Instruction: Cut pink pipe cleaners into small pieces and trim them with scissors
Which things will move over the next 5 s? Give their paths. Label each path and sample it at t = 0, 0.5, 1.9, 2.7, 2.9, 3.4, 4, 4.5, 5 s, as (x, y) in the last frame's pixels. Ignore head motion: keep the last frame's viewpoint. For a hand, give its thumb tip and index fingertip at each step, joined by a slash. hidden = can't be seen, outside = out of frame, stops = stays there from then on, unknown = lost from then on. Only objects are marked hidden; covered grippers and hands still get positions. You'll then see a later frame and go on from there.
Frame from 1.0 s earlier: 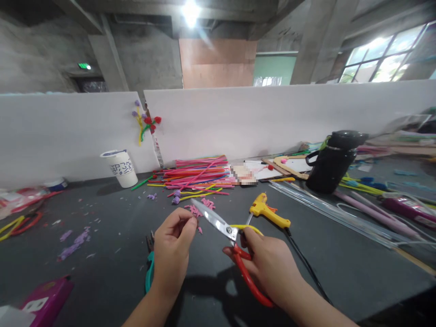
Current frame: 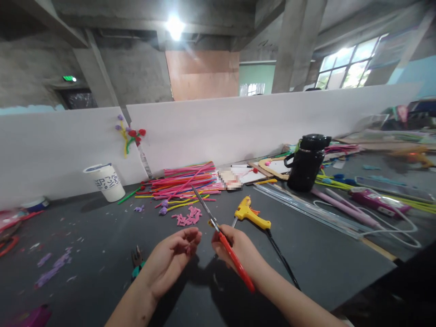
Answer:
scissors with red and yellow handles: (217, 229) (192, 240) (213, 228) (210, 243) (210, 243) (210, 242) (209, 243) (210, 242) (225, 220)
small pink pipe cleaner piece: (188, 247) hidden hidden (173, 223) (172, 222) (172, 222) (173, 222) (189, 232) (206, 243)
left hand: (189, 246)/(195, 231) (194, 251)/(194, 229) (204, 246)/(204, 247) (178, 228)/(180, 228) (178, 228)/(180, 228) (177, 230)/(179, 228) (176, 227)/(178, 226) (176, 228)/(177, 224) (206, 242)/(207, 247)
right hand: (218, 246)/(218, 247) (197, 255)/(196, 251) (210, 245)/(216, 246) (209, 266)/(221, 256) (210, 266)/(222, 257) (211, 264)/(223, 255) (210, 266)/(223, 260) (212, 264)/(224, 261) (214, 240)/(217, 246)

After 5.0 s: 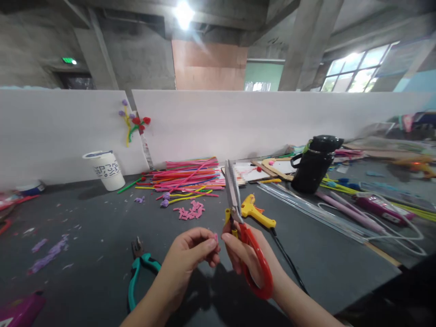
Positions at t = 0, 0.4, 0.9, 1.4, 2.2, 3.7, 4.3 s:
scissors with red and yellow handles: (236, 216) (217, 239) (216, 238) (216, 239) (222, 236) (220, 238) (221, 239)
small pink pipe cleaner piece: (216, 238) (184, 218) (179, 219) (182, 217) (189, 217) (186, 217) (186, 217)
left hand: (216, 238)/(217, 242) (190, 225)/(191, 222) (186, 224)/(188, 223) (187, 224)/(188, 222) (191, 221)/(193, 221) stops
right hand: (224, 235)/(226, 242) (210, 273)/(226, 252) (213, 266)/(227, 255) (211, 267)/(227, 257) (215, 255)/(230, 259) (219, 265)/(231, 252) (222, 260)/(232, 253)

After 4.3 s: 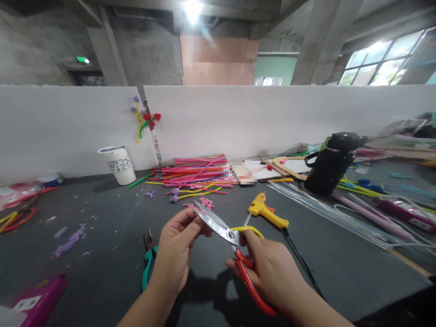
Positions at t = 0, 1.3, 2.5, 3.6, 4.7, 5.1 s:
scissors with red and yellow handles: (232, 236) (236, 234) (235, 229) (228, 235) (244, 217) (241, 215)
small pink pipe cleaner piece: (198, 212) (203, 213) (207, 214) (194, 210) (223, 229) (232, 244)
left hand: (205, 218)/(207, 219) (205, 217)/(207, 217) (209, 219)/(210, 219) (200, 216)/(203, 216) (223, 228)/(227, 234) (234, 243)/(234, 246)
right hand: (233, 257)/(243, 250) (232, 252)/(247, 257) (229, 255)/(240, 245) (226, 256)/(239, 251) (234, 233)/(239, 241) (232, 237)/(236, 239)

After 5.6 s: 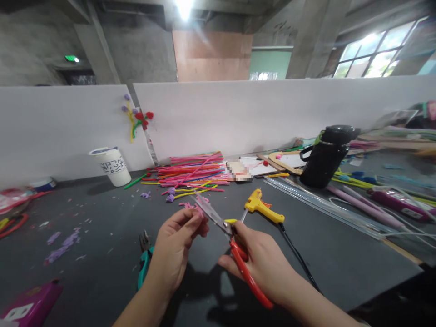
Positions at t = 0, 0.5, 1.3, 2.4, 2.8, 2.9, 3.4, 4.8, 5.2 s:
scissors with red and yellow handles: (228, 230) (225, 236) (223, 237) (226, 236) (226, 237) (226, 237) (231, 234) (241, 209) (248, 207)
small pink pipe cleaner piece: (198, 213) (188, 210) (188, 210) (191, 211) (190, 211) (190, 211) (197, 211) (223, 237) (211, 228)
left hand: (201, 217)/(203, 217) (193, 216)/(194, 213) (192, 216)/(192, 212) (197, 216)/(199, 212) (198, 217)/(199, 213) (197, 217)/(198, 214) (199, 217)/(202, 218) (224, 237)/(224, 245) (209, 229)/(210, 236)
right hand: (219, 257)/(232, 242) (220, 262)/(234, 249) (221, 257)/(233, 252) (223, 259)/(235, 253) (222, 259)/(236, 255) (222, 259)/(236, 255) (225, 252)/(242, 256) (229, 226)/(233, 234) (236, 220)/(247, 235)

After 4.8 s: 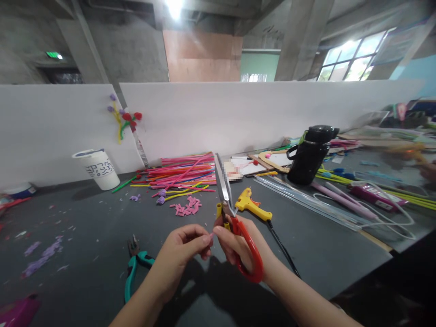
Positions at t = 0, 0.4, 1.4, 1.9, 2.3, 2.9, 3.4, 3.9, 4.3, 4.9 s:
scissors with red and yellow handles: (228, 209) (235, 207) (233, 209) (234, 208) (236, 204) (244, 205) (244, 204) (236, 203) (232, 213) (226, 217)
small pink pipe cleaner piece: (211, 237) (200, 229) (189, 233) (196, 231) (196, 231) (196, 232) (196, 233) (196, 233) hidden hidden
small pink pipe cleaner piece: hidden hidden hidden hidden hidden hidden hidden (176, 207) (218, 235) (216, 245)
left hand: (212, 237)/(212, 245) (198, 230)/(199, 237) (178, 226)/(183, 226) (191, 228)/(195, 226) (206, 225)/(206, 229) (207, 231)/(205, 244) (177, 214)/(182, 216) (180, 204)/(180, 204) (216, 238)/(212, 229) (215, 240)/(214, 248)
right hand: (217, 226)/(221, 234) (223, 220)/(235, 234) (223, 221)/(232, 228) (225, 221)/(234, 230) (227, 219)/(234, 227) (235, 220)/(244, 228) (235, 219)/(244, 227) (229, 224)/(237, 229) (224, 233)/(227, 238) (221, 240)/(223, 243)

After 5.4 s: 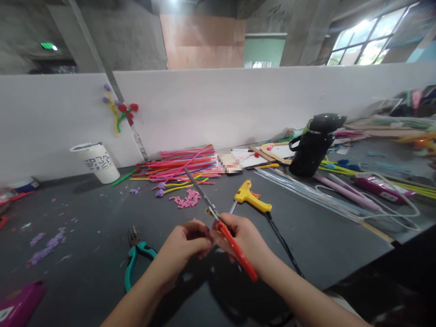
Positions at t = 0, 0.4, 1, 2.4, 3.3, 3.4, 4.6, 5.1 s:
scissors with red and yellow handles: (216, 216) (218, 203) (215, 208) (216, 231) (223, 248) (230, 263) (213, 223) (218, 204)
small pink pipe cleaner piece: (211, 237) (206, 227) (210, 230) (177, 213) (167, 228) (172, 250) (187, 245) (211, 225)
left hand: (213, 242)/(212, 238) (206, 228)/(204, 227) (208, 231)/(208, 234) (182, 218)/(181, 212) (175, 239)/(175, 239) (180, 256)/(181, 260) (190, 243)/(193, 249) (212, 226)/(211, 228)
right hand: (215, 235)/(218, 237) (209, 227)/(218, 243) (213, 234)/(220, 239) (212, 255)/(225, 243) (219, 285)/(236, 266) (228, 307)/(246, 283) (209, 249)/(208, 254) (217, 222)/(217, 225)

